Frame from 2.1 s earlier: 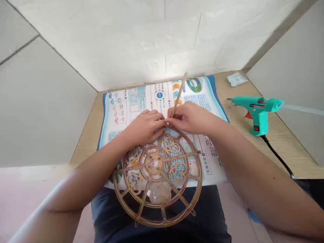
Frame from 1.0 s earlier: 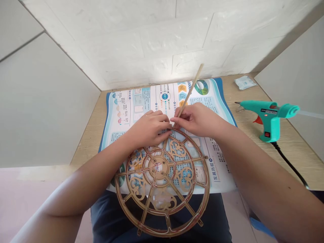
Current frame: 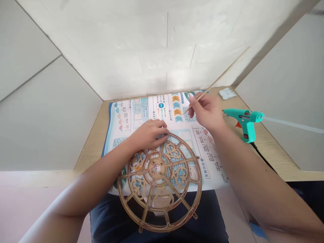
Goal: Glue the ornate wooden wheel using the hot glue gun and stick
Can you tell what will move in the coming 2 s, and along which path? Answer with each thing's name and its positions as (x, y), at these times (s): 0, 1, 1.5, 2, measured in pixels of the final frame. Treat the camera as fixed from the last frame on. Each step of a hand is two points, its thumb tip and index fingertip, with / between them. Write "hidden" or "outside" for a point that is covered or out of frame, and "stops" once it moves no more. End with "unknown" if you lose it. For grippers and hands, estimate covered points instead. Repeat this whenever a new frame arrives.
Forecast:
ornate brown wheel: (159, 181) (156, 178) (155, 173) (153, 173)
thin wooden stick: (217, 80) (172, 126) stops
left hand: (167, 136)/(167, 136) (156, 131)/(160, 125) (154, 130)/(158, 122) (159, 133)/(160, 128)
right hand: (185, 97)/(189, 110) (218, 195)/(204, 200) unknown

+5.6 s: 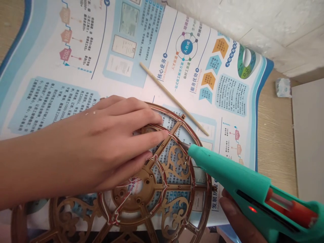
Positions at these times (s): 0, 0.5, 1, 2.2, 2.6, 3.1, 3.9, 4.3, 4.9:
ornate brown wheel: (122, 199) (116, 208) (119, 219) (129, 215) (136, 210) (136, 203) (137, 199) stops
thin wooden stick: (174, 99) (174, 99) (174, 99) (176, 97) (190, 89) (267, 127) (260, 140) (260, 135) (258, 133)
left hand: (152, 154)/(168, 144) (148, 153)/(164, 141) (147, 162)/(167, 146) (177, 130)/(166, 139) (181, 129)/(175, 137) (176, 132)/(167, 141) (180, 131)/(164, 141) (180, 132)/(165, 139) (175, 127)/(169, 137)

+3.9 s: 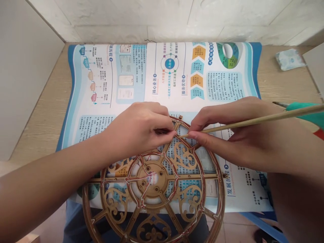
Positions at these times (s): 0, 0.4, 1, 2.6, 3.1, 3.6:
thin wooden stick: (256, 121) (255, 117) (253, 115) hidden (252, 124) (260, 106)

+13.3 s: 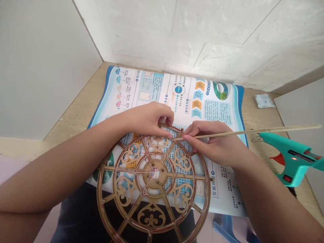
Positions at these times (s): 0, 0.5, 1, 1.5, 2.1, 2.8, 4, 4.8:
ornate brown wheel: (153, 182) (151, 187) (141, 203) (138, 205) (153, 213) (154, 203) (152, 202) (152, 197)
thin wooden stick: (247, 132) (253, 125) (198, 138) stops
teal hot glue gun: (292, 157) (292, 157) (292, 157) (293, 154) (219, 212) (208, 216) (210, 212) (212, 207)
left hand: (170, 136)/(166, 128) (170, 138)/(166, 129) (171, 141)/(165, 129) (173, 142)/(165, 130) (176, 159)/(166, 150) (174, 166)/(161, 160) (169, 163)/(158, 156) (169, 162)/(156, 155)
right hand: (182, 136)/(193, 143) (196, 115)/(201, 118) (221, 139)/(204, 126) (281, 160)/(285, 167) (202, 214)/(195, 208) (190, 211)/(188, 208) (188, 207)/(189, 217) (191, 205)/(189, 212)

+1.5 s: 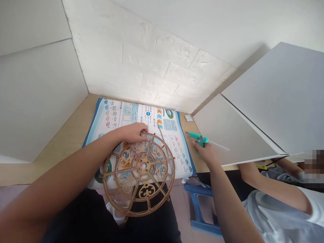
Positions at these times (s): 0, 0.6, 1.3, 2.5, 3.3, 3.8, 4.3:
ornate brown wheel: (139, 173) (147, 176) (147, 170) (146, 171) (145, 169) (146, 168) (146, 165)
teal hot glue gun: (198, 139) (175, 167) (172, 170) (172, 167) (172, 165) (179, 167) (178, 169)
left hand: (151, 141)/(145, 136) (154, 148)/(148, 146) (154, 151)/(146, 151) (151, 152)/(144, 149) stops
right hand: (194, 141)/(197, 145) (168, 168)/(166, 169) (164, 170)/(163, 169) (163, 168)/(164, 171) (164, 167)/(163, 169) (168, 167)/(163, 159) (165, 171)/(162, 158)

